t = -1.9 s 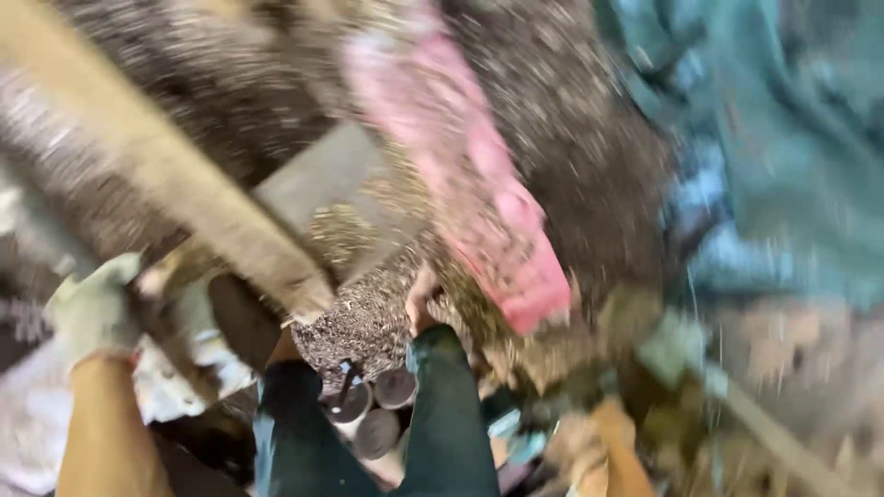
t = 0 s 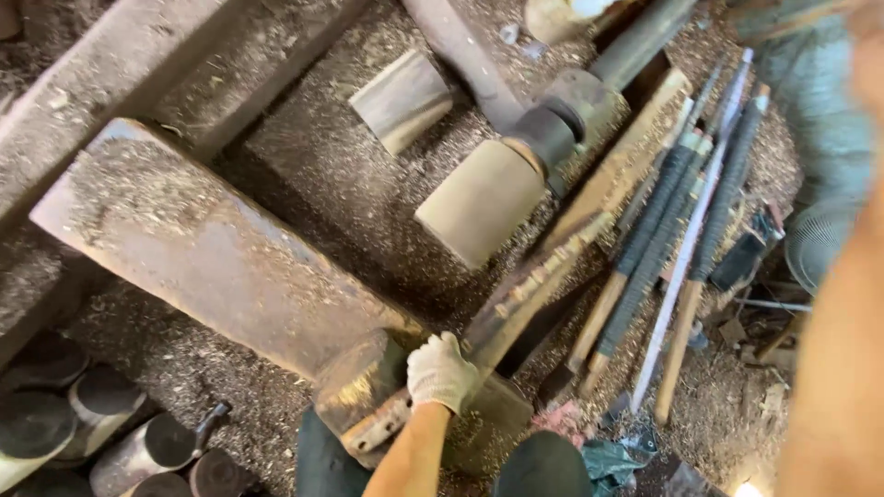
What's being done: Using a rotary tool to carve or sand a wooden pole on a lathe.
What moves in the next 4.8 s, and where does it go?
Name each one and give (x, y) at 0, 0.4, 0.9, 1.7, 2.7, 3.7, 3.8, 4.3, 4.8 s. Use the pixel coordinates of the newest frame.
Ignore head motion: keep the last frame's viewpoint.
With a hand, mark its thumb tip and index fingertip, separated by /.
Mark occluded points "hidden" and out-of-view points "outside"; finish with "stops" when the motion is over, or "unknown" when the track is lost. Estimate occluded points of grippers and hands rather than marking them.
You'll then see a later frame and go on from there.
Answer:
turning chisel with black wrapped handle: (649, 228) (649, 228) (677, 288) (679, 432) (594, 397) (611, 385) (615, 384) (626, 374) (608, 396)
long tool rest bar with holes: (483, 335) (477, 329) (484, 374) (482, 359) (454, 366) (473, 370) stops
left hand: (465, 364)/(447, 352) (462, 359)/(451, 347) (478, 404)/(460, 367) (471, 389)/(455, 375) (507, 317)/(504, 299) (510, 325)/(508, 316) stops
right hand: (824, 63)/(852, 66) (631, 271)/(660, 250) (628, 331)/(644, 305) (695, 457)/(654, 416) (600, 444)/(580, 370) (620, 429)/(592, 359) (624, 427)/(593, 358) (643, 418)/(603, 352) (615, 443)/(588, 372)

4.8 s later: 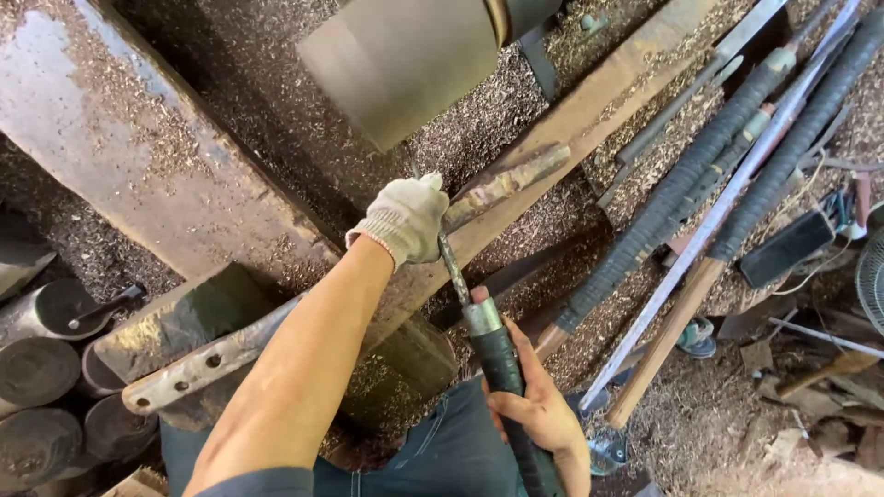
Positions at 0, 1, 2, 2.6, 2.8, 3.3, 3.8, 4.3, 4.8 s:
turning chisel with black wrapped handle: (492, 345) (515, 337) (528, 330) (489, 351) (483, 354) (506, 341) (526, 329) (542, 319) (519, 338)
left hand: (416, 236)/(418, 228) (413, 229)/(415, 220) (423, 238)/(419, 231) (414, 237)/(417, 217) (415, 230)/(421, 206) (414, 232)/(417, 223) stops
right hand: (489, 404)/(501, 315) (520, 396)/(519, 302) (541, 390)/(530, 298) (483, 408)/(503, 321) (476, 407)/(499, 322) (510, 402)/(518, 309) (538, 388)/(531, 296) (560, 374)/(541, 284) (528, 398)/(526, 307)

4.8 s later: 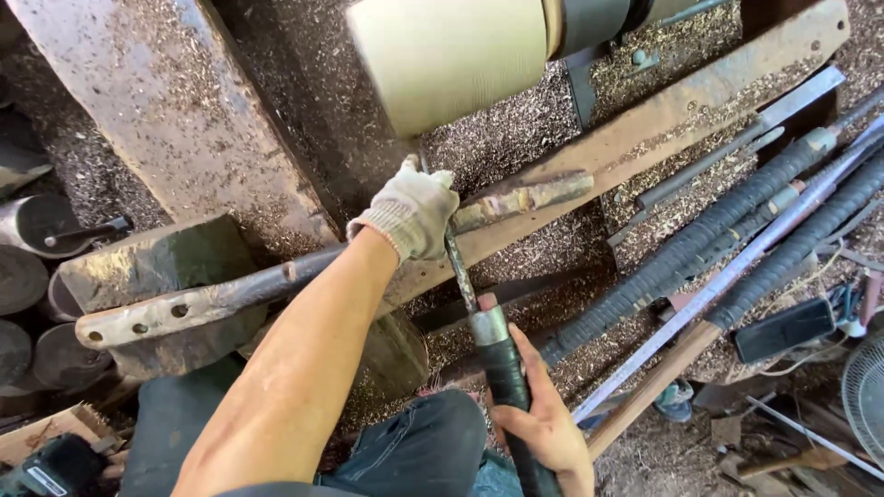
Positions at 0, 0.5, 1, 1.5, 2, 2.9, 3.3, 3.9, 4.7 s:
turning chisel with black wrapped handle: (497, 356) (469, 363) (479, 361) (513, 352) (533, 338) (516, 353) (492, 360) (454, 370) (489, 360)
left hand: (423, 230)/(425, 217) (419, 221)/(424, 214) (415, 227)/(424, 217) (425, 230)/(427, 218) (424, 240)/(431, 214) (446, 224)/(454, 200) (450, 225)/(454, 200) (446, 224)/(453, 200) (447, 215)/(449, 194)
right hand: (493, 419)/(511, 327) (452, 421)/(488, 338) (471, 422)/(499, 334) (511, 412)/(523, 319) (535, 392)/(541, 304) (528, 433)/(535, 330) (495, 441)/(513, 345) (442, 452)/(481, 356) (493, 440)/(509, 343)

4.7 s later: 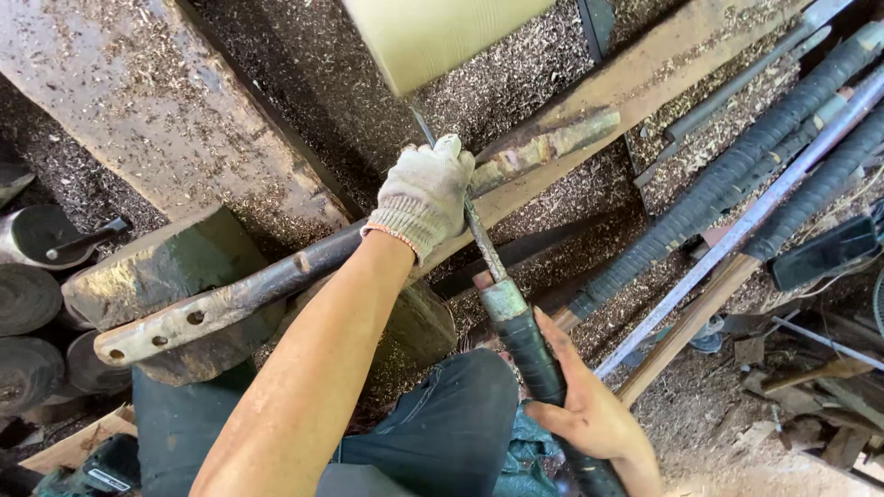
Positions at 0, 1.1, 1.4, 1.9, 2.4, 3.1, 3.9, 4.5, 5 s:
turning chisel with black wrapped handle: (519, 334) (498, 335) (520, 329) (514, 332) (481, 338) (529, 321) (489, 334) (490, 336) (533, 320)
right hand: (532, 411)/(538, 314) (496, 419)/(514, 321) (535, 410)/(533, 315) (524, 416)/(519, 317) (473, 421)/(490, 328) (552, 401)/(532, 307) (484, 416)/(493, 326) (481, 413)/(496, 325) (547, 399)/(533, 311)

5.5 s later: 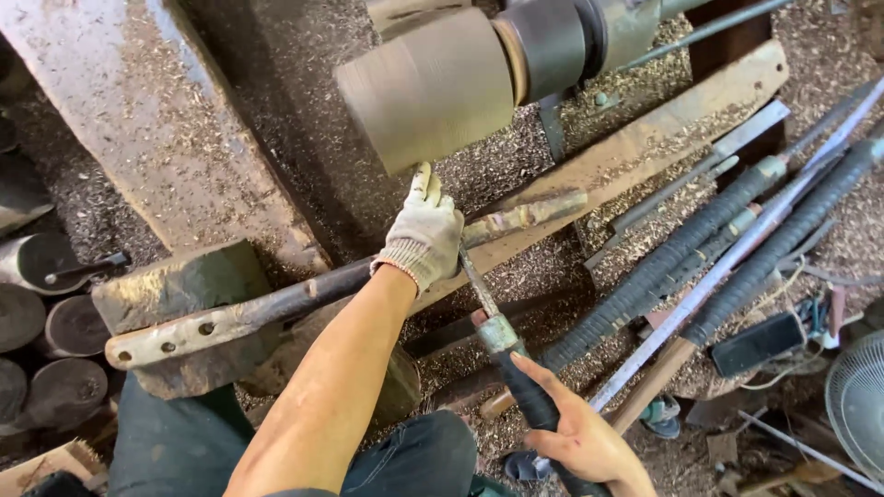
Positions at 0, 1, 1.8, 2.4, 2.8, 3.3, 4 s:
turning chisel with black wrapped handle: (512, 363) (462, 376) (535, 351) (534, 352) (509, 367) (471, 381) (472, 382)
right hand: (533, 441)/(514, 357) (448, 455)/(471, 373) (564, 421)/(534, 344) (564, 429)/(533, 351) (522, 452)/(511, 366) (465, 462)/(480, 383) (466, 460)/(476, 380)

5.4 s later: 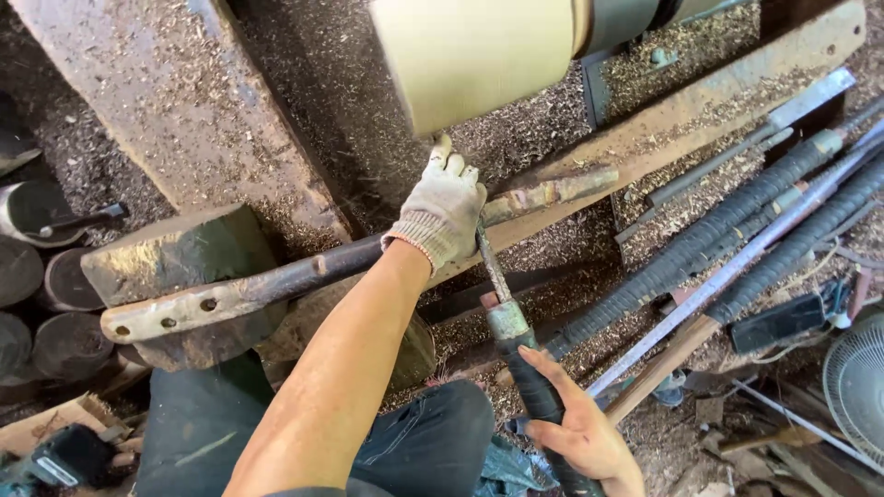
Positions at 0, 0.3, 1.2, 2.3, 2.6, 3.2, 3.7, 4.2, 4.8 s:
turning chisel with black wrapped handle: (521, 352) (499, 357) (490, 359) (520, 362) (500, 367) (504, 367) (520, 369) (498, 371) (519, 370)
long tool rest bar with holes: (359, 257) (357, 255) (364, 243) (380, 246) stops
left hand: (465, 228)/(462, 199) (466, 226)/(464, 203) (476, 218)/(483, 197) (483, 218)/(484, 202) (478, 230)/(483, 201) (479, 222)/(487, 199) (477, 230)/(480, 205) (470, 231)/(484, 197) (479, 226)/(485, 196)
right hand: (527, 434)/(523, 351) (498, 439)/(504, 357) (474, 442)/(496, 358) (522, 444)/(517, 361) (495, 442)/(501, 363) (499, 441)/(501, 362) (526, 447)/(514, 367) (492, 446)/(493, 368) (521, 445)/(514, 367)

